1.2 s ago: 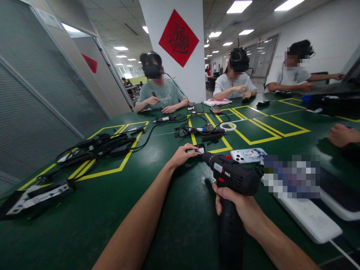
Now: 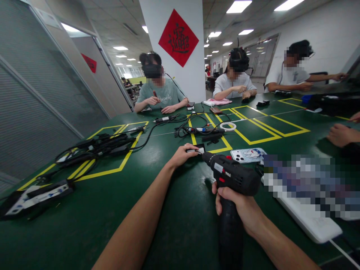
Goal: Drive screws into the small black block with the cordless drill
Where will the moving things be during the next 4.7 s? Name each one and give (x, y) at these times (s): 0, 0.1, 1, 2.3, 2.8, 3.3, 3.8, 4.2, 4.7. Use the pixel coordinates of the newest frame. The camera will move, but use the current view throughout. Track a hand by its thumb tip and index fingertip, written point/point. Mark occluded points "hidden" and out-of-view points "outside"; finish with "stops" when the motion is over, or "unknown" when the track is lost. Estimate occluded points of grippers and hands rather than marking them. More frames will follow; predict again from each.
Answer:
black cordless drill: (232, 187) (233, 187) (245, 194) (234, 192) (232, 186) (230, 189) (231, 190) stops
right hand: (218, 189)/(214, 192) (217, 188)/(215, 192) (230, 196)/(221, 196) (221, 195)/(214, 196) (218, 191)/(212, 192) (218, 192)/(212, 194) (219, 194)/(214, 196) (218, 193)/(211, 195) (217, 194)/(211, 196)

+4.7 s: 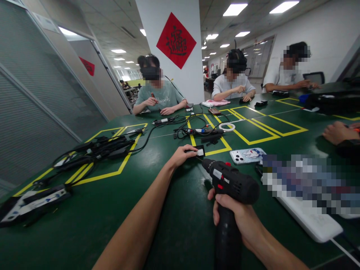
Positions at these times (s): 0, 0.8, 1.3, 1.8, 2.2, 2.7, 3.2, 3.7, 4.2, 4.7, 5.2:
black cordless drill: (229, 193) (231, 192) (232, 192) (231, 193) (228, 191) (211, 185) (212, 187) (215, 187) stops
left hand: (197, 154)/(198, 151) (197, 153)/(198, 151) (197, 154)/(198, 151) (197, 154)/(198, 151) (197, 154)/(197, 150) (193, 149)/(193, 146) stops
right hand: (217, 195)/(211, 197) (220, 194)/(213, 197) (220, 194)/(213, 196) (219, 194)/(212, 197) (216, 193)/(210, 196) (199, 182)/(196, 183) (200, 184)/(199, 186) (205, 182)/(201, 184) stops

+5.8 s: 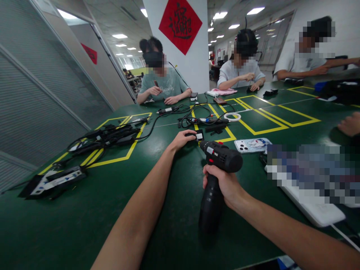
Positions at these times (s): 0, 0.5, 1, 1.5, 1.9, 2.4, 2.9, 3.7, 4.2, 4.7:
black cordless drill: (217, 173) (218, 172) (218, 172) (218, 173) (218, 174) (217, 173) (222, 175) (201, 179) (206, 190) (206, 190)
left hand: (196, 138)/(197, 133) (196, 138)/(197, 134) (196, 138)/(197, 134) (196, 138)/(197, 134) (195, 139)/(197, 135) (195, 140)/(197, 135) (195, 140)/(197, 135) (196, 144)/(197, 135) (203, 138)/(204, 129) (194, 143)/(196, 133)
right hand: (206, 168)/(205, 171) (207, 168)/(206, 171) (208, 167)/(205, 168) (208, 168)/(204, 169) (208, 168)/(204, 170) (207, 169)/(204, 171) (205, 170)/(204, 160) (191, 191)/(205, 161) unknown

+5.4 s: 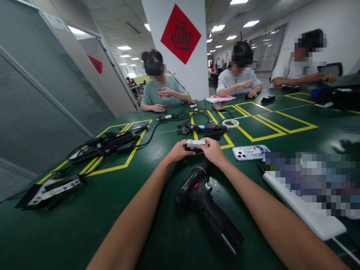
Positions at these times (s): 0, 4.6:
small black block with white label: (195, 145) (28, 244)
left hand: (196, 154)/(195, 145) (164, 181)/(165, 163)
right hand: (201, 145)/(200, 142) (182, 165)/(175, 149)

